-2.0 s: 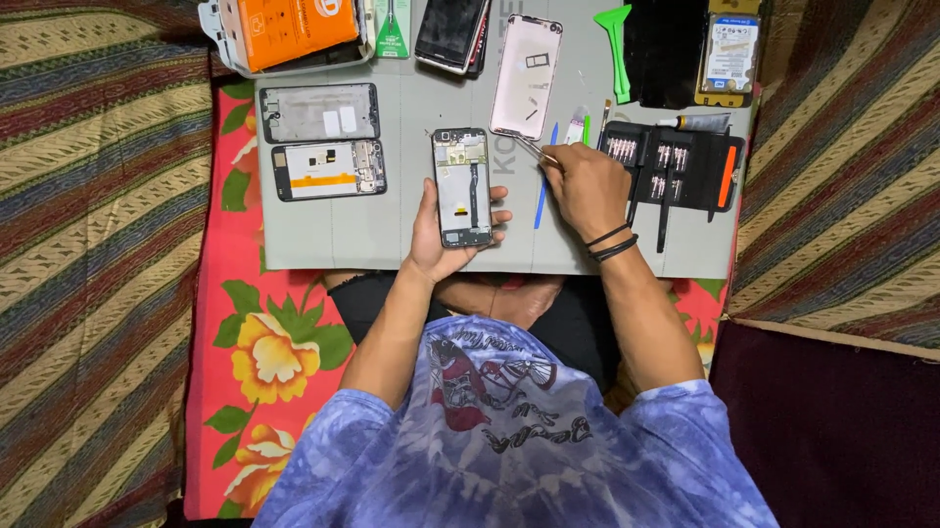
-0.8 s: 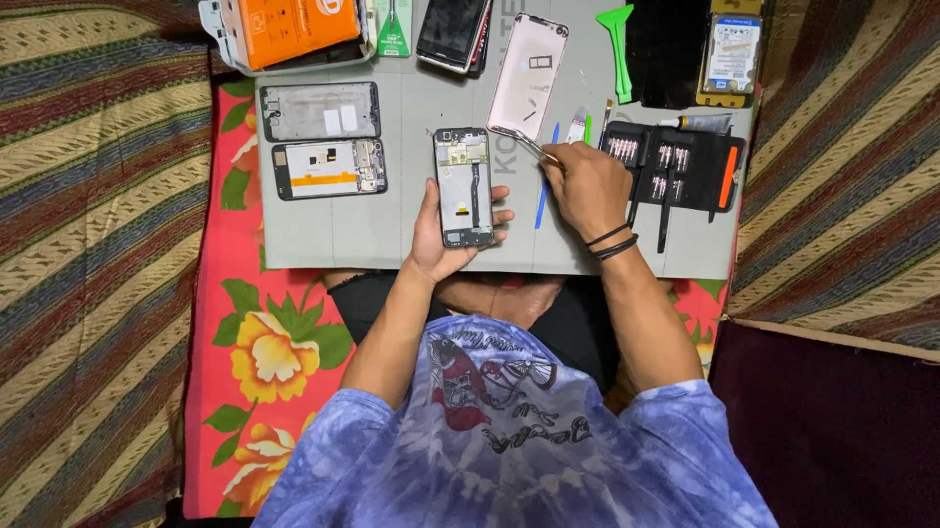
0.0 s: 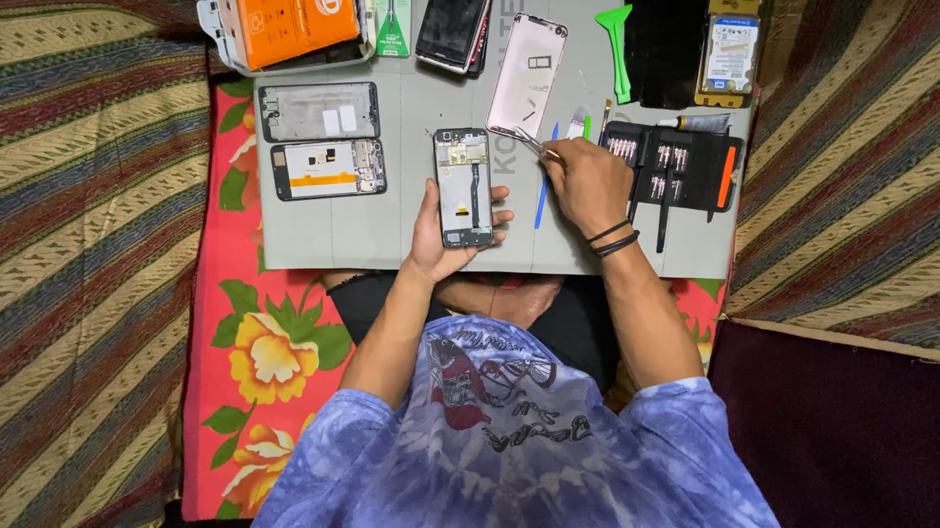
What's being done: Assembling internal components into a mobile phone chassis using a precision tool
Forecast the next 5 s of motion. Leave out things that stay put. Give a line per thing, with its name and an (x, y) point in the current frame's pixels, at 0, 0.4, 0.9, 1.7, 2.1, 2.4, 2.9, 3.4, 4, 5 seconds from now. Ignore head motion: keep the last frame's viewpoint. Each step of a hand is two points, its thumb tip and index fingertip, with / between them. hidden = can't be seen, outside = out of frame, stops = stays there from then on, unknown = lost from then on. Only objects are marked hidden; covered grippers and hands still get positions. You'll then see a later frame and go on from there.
open phone chassis: (464, 188) (464, 189) (464, 189) (464, 191) (464, 191) (463, 190) (463, 190) (463, 188) (487, 159) (493, 141)
metal tweezers: (538, 145) (533, 150) (535, 147) (536, 142) (538, 143) (545, 148) (540, 168) (541, 168) (568, 166) (571, 216)
small precision screwdriver: hidden hidden hidden hidden hidden hidden hidden hidden (597, 179) (616, 219)
left hand: (423, 173)/(490, 181) (424, 174)/(490, 182) (422, 175)/(490, 182) (422, 175)/(491, 182) (422, 175)/(491, 182) (423, 175)/(491, 183) (423, 175)/(491, 182) (424, 174)/(490, 179) (485, 166)/(492, 169) (523, 190)/(505, 164)
right hand: (555, 162)/(546, 153) (548, 164)/(539, 153) (551, 161)/(543, 149) (553, 159)/(546, 148) (557, 155)/(549, 148) (557, 162)/(551, 154) (558, 181)/(552, 175) (557, 180)/(551, 174) (574, 179)/(574, 172) (579, 227)/(576, 223)

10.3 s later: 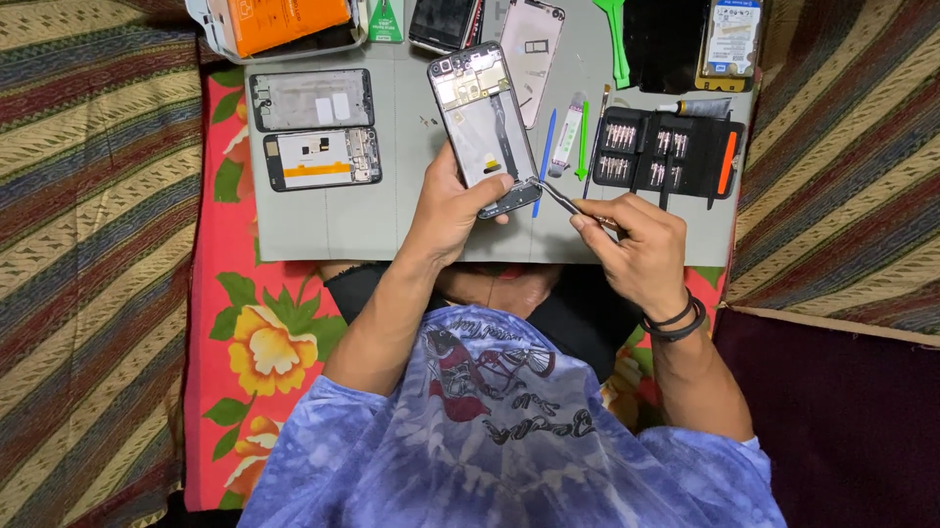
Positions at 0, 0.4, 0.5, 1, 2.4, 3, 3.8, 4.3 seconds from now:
open phone chassis: (483, 131) (484, 130) (483, 130) (484, 130) (470, 130) (453, 130) (467, 136) (462, 139)
metal tweezers: (566, 202) (566, 202) (566, 202) (566, 202) (573, 183) (533, 206) (576, 188) (543, 194)
left hand: (514, 179)/(496, 152) (514, 179)/(496, 152) (515, 179)/(497, 151) (515, 180)/(497, 150) (484, 191)/(472, 108) (473, 176)/(466, 120) (481, 170)/(494, 129) (478, 176)/(500, 133)
right hand: (579, 214)/(574, 203) (578, 213)/(575, 202) (578, 213)/(575, 201) (577, 214)/(575, 203) (582, 205)/(584, 193) (526, 207)/(533, 204) (577, 194)/(572, 175) (551, 196)/(547, 190)

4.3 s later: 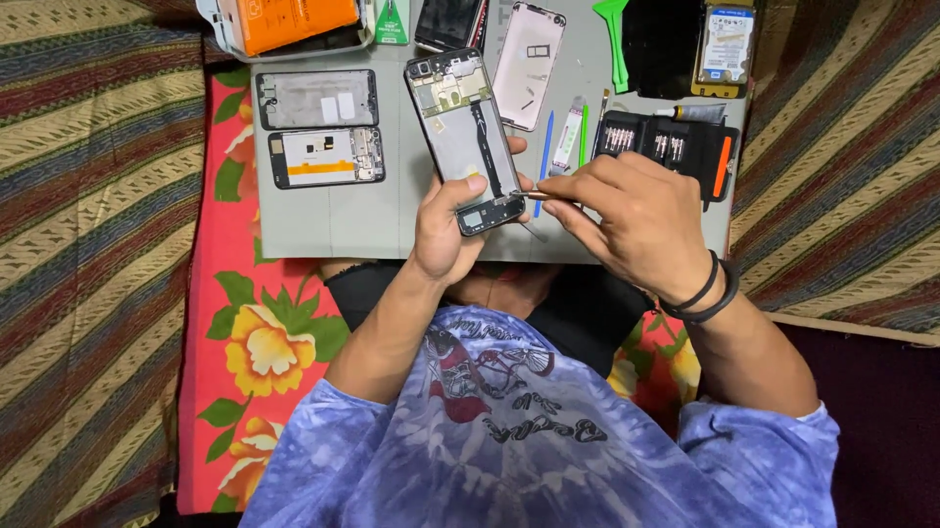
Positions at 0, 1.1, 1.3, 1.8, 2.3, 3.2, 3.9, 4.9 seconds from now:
open phone chassis: (464, 141) (465, 142) (470, 143) (476, 145) (475, 147) (477, 145) (476, 142) (475, 119)
left hand: (480, 177)/(501, 136) (485, 183)/(494, 143) (492, 184)/(491, 147) (492, 178)/(492, 150) (493, 178)/(495, 150) (493, 179)/(494, 150) (496, 179)/(497, 149) (509, 210)/(522, 141)
right hand: (551, 197)/(547, 191) (548, 196)/(548, 193) (546, 191)/(556, 196) (542, 182)/(571, 191) (546, 178)/(578, 191) (550, 181)/(574, 190) (546, 182)/(575, 193) (571, 167)/(591, 196)

